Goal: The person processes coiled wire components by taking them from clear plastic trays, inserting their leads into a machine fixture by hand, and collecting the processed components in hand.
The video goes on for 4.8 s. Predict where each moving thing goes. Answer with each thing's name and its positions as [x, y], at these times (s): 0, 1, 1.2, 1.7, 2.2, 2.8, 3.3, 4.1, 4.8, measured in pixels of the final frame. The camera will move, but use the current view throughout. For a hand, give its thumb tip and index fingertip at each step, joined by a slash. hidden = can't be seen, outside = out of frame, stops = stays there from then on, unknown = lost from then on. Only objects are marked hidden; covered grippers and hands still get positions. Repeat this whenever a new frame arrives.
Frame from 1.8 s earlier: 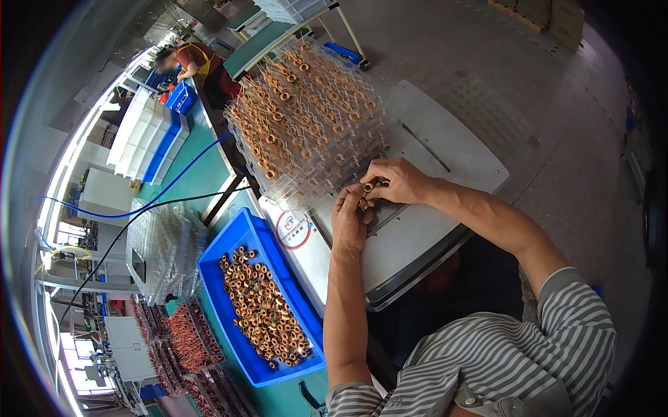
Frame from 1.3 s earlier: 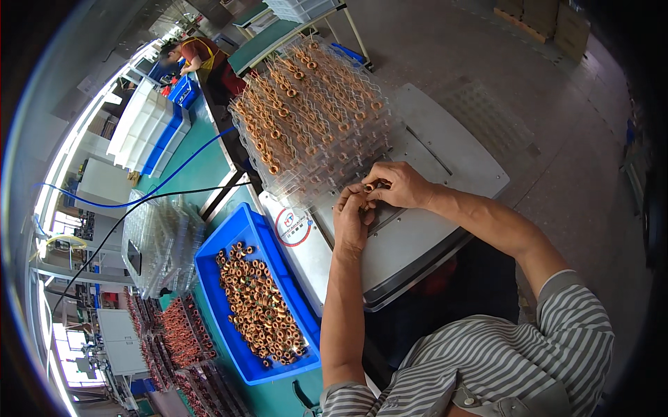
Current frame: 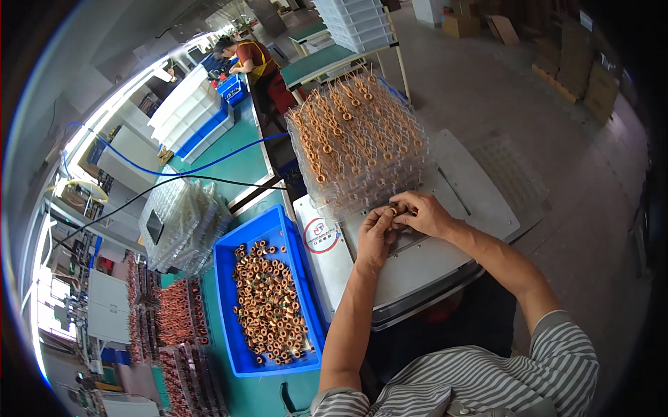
copper coil with leads: hidden hidden [326, 143] [401, 203] [395, 206] [389, 220] [391, 222] [378, 207] [368, 211]
left hand: [388, 210]/[392, 209] [361, 212]/[366, 211] [358, 210]/[364, 213] [357, 208]/[363, 211] [356, 208]/[363, 211] [357, 210]/[363, 212] [359, 209]/[364, 211] [367, 206]/[377, 209] [359, 207]/[368, 208]
right hand: [396, 218]/[395, 202] [322, 129]/[330, 126] [323, 143]/[330, 142] [400, 208]/[397, 202] [398, 209]/[394, 205] [395, 219]/[390, 218] [398, 218]/[392, 219] [382, 213]/[376, 197] [360, 173]/[357, 156]

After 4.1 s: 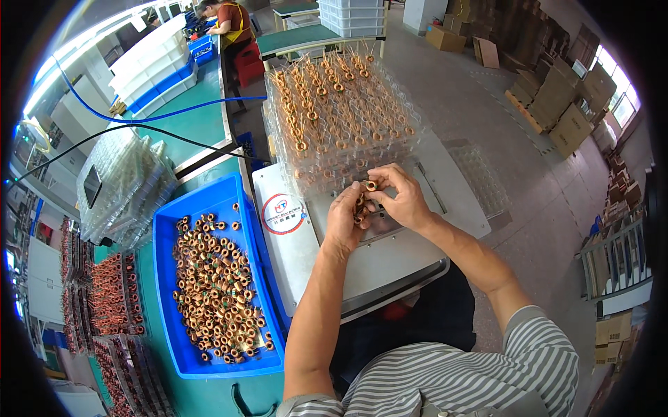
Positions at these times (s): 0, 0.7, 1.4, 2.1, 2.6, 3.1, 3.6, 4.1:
bunch of copper coils: [361, 211] [355, 203] [352, 202] [341, 200] stops
copper coil with leads: [371, 186] [357, 189] [356, 189] [345, 186] stops
copper coil with leads: [338, 88] [338, 88] [336, 78] [398, 183] [387, 184] [378, 191] [370, 203] [371, 206]
left hand: [357, 183]/[368, 188] [348, 183]/[357, 186] [348, 182]/[356, 182] [335, 181]/[345, 180] [336, 182]/[346, 181] [337, 183]/[346, 182] [338, 181]/[347, 181] [332, 182]/[344, 182]
right hand: [373, 193]/[372, 174] [362, 143]/[362, 124] [334, 76]/[338, 77] [390, 186]/[390, 181] [384, 192]/[384, 183] [379, 196]/[374, 192] [377, 203]/[372, 199] [379, 205]/[374, 202]

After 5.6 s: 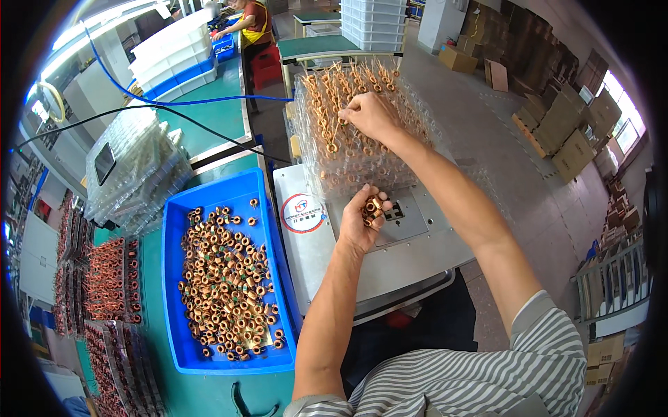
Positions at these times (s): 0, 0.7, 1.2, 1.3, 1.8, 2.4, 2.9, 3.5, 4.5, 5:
copper coil with leads: [342, 120] [364, 114] [410, 194] [408, 197] [399, 201] [388, 209] [407, 195] [409, 199] [391, 209] [389, 213]
right hand: [341, 115]/[350, 115] [362, 108]/[366, 110] [405, 200]/[406, 191] [404, 201]/[405, 193] [400, 204]/[397, 200] [396, 211]/[390, 208] [401, 202]/[402, 196] [406, 204]/[403, 197] [398, 208]/[394, 206] [396, 208]/[391, 208]

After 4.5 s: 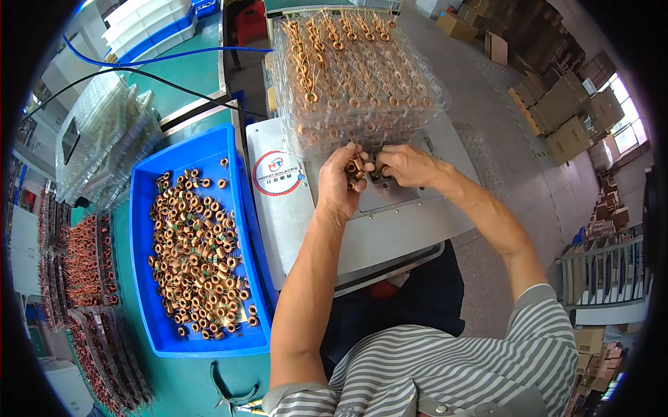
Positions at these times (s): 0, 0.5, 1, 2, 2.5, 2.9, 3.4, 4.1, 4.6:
bunch of copper coils: [354, 171] [357, 170] [357, 170] [370, 177] [356, 171] [352, 171] [333, 163] [339, 163] [343, 165]
copper coil with leads: [380, 170] [378, 174] [380, 174] [383, 154] [360, 154] [356, 153] hidden hidden hidden
copper coil with leads: [311, 98] [311, 98] [311, 98] [311, 98] [311, 98] [321, 84] [407, 153] [387, 162] [376, 173]
left hand: [350, 144]/[358, 148] [352, 145]/[361, 149] [352, 145]/[361, 149] [367, 147]/[378, 152] [353, 147]/[361, 151] [344, 146]/[356, 148] [319, 143]/[333, 143] [324, 143]/[339, 143] [329, 143]/[343, 143]
right hand: [388, 170]/[384, 167] [386, 170]/[381, 169] [386, 172]/[379, 169] [387, 160]/[387, 146] [320, 89]/[330, 80] [319, 85]/[329, 83] [401, 161]/[403, 151] [388, 167]/[384, 161] [385, 173]/[379, 171]

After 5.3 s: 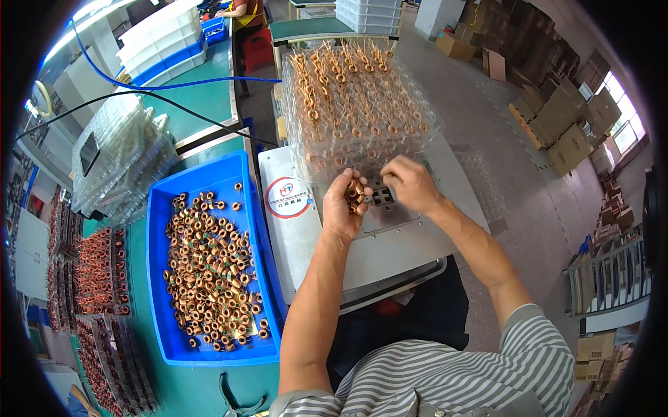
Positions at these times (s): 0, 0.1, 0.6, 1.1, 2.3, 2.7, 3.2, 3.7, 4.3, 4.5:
bunch of copper coils: [355, 194] [358, 194] [358, 192] [354, 193] [348, 188] [348, 189] [348, 186] [302, 193] hidden hidden
copper coil with leads: [388, 176] [391, 166] [363, 177] [359, 177] [349, 174] [349, 174] hidden hidden hidden hidden
copper coil with leads: [313, 115] [313, 115] [313, 115] [306, 115] [394, 183] [384, 190] [375, 198] [376, 197] [366, 192] [352, 207]
left hand: [346, 170]/[357, 175] [348, 169]/[361, 176] [347, 170]/[361, 176] [343, 169]/[356, 177] [334, 168]/[348, 172] [332, 169]/[350, 172] [331, 168]/[349, 174] [276, 179]/[294, 176] [217, 261]/[202, 251] [287, 233]/[301, 226]
right hand: [386, 182]/[386, 178] [384, 171]/[383, 166] [361, 159]/[361, 150] [304, 108]/[314, 110] [392, 187]/[393, 178] [386, 193]/[383, 188] [384, 198]/[379, 194] [381, 198]/[379, 196] [369, 198]/[368, 191] [359, 212]/[359, 205]

